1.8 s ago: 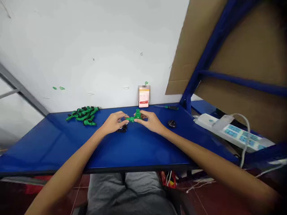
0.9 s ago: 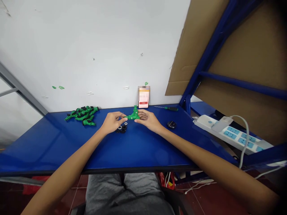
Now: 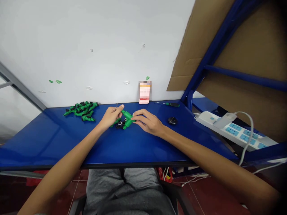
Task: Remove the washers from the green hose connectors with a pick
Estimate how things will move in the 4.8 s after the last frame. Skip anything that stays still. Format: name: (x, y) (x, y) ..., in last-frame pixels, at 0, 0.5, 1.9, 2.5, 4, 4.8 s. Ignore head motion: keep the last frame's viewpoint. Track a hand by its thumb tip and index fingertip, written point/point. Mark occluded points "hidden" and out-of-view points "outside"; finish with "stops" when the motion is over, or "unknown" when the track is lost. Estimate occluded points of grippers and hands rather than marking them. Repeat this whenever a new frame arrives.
green Y-shaped hose connector: (128, 119) (133, 110) (130, 117) (129, 117) (125, 112) (125, 112)
purple-handled screwdriver: hidden hidden hidden hidden (105, 118) (94, 113)
left hand: (125, 104)/(120, 118) (129, 115)/(131, 108) (126, 107)/(124, 118) (127, 109)/(127, 115) (113, 128)/(108, 116) (116, 105)/(111, 112)
right hand: (135, 122)/(131, 121) (136, 114)/(138, 109) (134, 120)/(134, 117) (134, 119)/(134, 116) (132, 125)/(127, 118) (128, 129)/(126, 113)

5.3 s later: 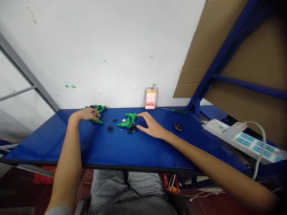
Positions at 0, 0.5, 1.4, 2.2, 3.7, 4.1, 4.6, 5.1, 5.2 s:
green Y-shaped hose connector: (96, 119) (100, 120) (142, 119) (144, 130) (137, 132) (137, 133) stops
purple-handled screwdriver: (96, 112) (106, 115) (129, 121) (125, 123) (123, 112) (128, 117) stops
black valve knob: hidden hidden hidden (146, 126) (142, 128) stops
left hand: (98, 119)/(98, 117) (99, 120)/(97, 116) (140, 126)/(136, 122) (127, 124)/(127, 126) (131, 112)/(126, 114) (133, 113)/(129, 117) (131, 113)/(127, 118) stops
right hand: (137, 126)/(136, 117) (138, 125)/(137, 120) (145, 114)/(142, 114) (146, 135)/(141, 128) (137, 130)/(136, 129) (135, 133)/(135, 131) (135, 134)/(135, 133) (135, 133)/(135, 131) (135, 131)/(134, 130)

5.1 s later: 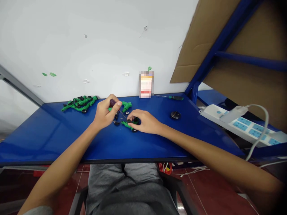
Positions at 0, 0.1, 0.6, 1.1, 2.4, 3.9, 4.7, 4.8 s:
purple-handled screwdriver: (117, 107) (116, 106) (98, 98) (118, 105) (132, 107) (133, 111) stops
black valve knob: (135, 120) (135, 119) (125, 107) hidden hidden hidden hidden hidden
black valve knob: hidden hidden hidden (135, 119) (132, 124) stops
left hand: (121, 102)/(118, 108) (120, 100)/(116, 107) (103, 91)/(102, 99) (122, 100)/(119, 106) (138, 106)/(139, 101) (136, 106)/(148, 98) (136, 108)/(146, 102) (136, 108)/(145, 104)
right hand: (128, 124)/(128, 122) (128, 122)/(128, 121) (122, 112)/(120, 107) (137, 124)/(132, 120) (133, 128)/(130, 125) stops

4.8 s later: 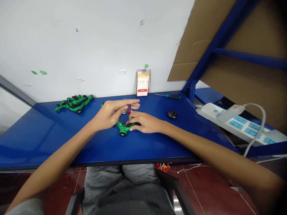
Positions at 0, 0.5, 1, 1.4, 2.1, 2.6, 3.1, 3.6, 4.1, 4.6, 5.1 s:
purple-handled screwdriver: (129, 111) (129, 112) (127, 112) (131, 113) (129, 111) (130, 109) (128, 110) (125, 109) (125, 112) (124, 114) (124, 115)
left hand: (131, 108)/(141, 104) (134, 109)/(137, 105) (133, 106)/(134, 104) (135, 107)/(140, 104) (133, 105)/(142, 99) (134, 108)/(142, 98) (135, 111)/(138, 102) (129, 105)/(132, 106) (134, 110)/(130, 111) (129, 109)/(135, 109) (128, 112)/(136, 112)
right hand: (129, 130)/(126, 127) (129, 130)/(126, 127) (129, 130)/(126, 127) (129, 130)/(126, 127) (129, 130)/(126, 127) (129, 131)/(126, 128) (129, 131)/(124, 128) (126, 120)/(127, 120) (123, 123)/(125, 122) (122, 124)/(122, 124) (123, 123)/(122, 123)

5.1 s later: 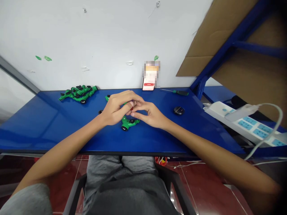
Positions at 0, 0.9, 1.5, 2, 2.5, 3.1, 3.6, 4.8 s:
purple-handled screwdriver: (133, 106) (133, 105) (127, 98) (116, 87) (117, 88) (122, 101) (121, 100) (120, 100)
black valve knob: (132, 121) (132, 121) (131, 120) (132, 108) (130, 106) (131, 100) (131, 101) (129, 101)
left hand: (137, 103)/(145, 105) (140, 105)/(145, 101) (133, 94)/(127, 99) (120, 81)/(117, 88) (120, 84)/(117, 90) (129, 103)/(131, 101) (129, 103)/(129, 102) (126, 102)/(124, 103)
right hand: (130, 115)/(128, 116) (130, 116)/(130, 116) (133, 123)/(130, 121) (132, 112)/(131, 108) (132, 106)/(129, 104) (135, 102)/(131, 100) (133, 103)/(131, 98) (131, 104)/(127, 97)

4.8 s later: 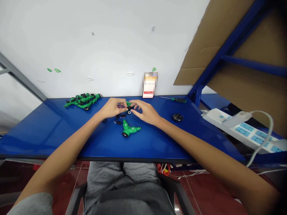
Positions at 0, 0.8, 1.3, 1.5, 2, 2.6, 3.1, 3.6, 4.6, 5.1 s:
left hand: (127, 109)/(125, 110) (127, 109)/(128, 109) (126, 110)/(127, 109) (127, 111)/(126, 110) (127, 112)/(125, 112) (127, 110)/(126, 110) (127, 110)/(126, 110) (127, 110)/(126, 110) (128, 107)/(127, 108) (122, 105)/(124, 106)
right hand: (132, 111)/(128, 104) (130, 111)/(128, 107) (131, 111)/(128, 105) (130, 112)/(129, 105) (129, 112)/(128, 106) (131, 111)/(130, 107) (131, 111)/(129, 104) (130, 111)/(127, 105) (130, 110)/(128, 106) (130, 116)/(127, 111)

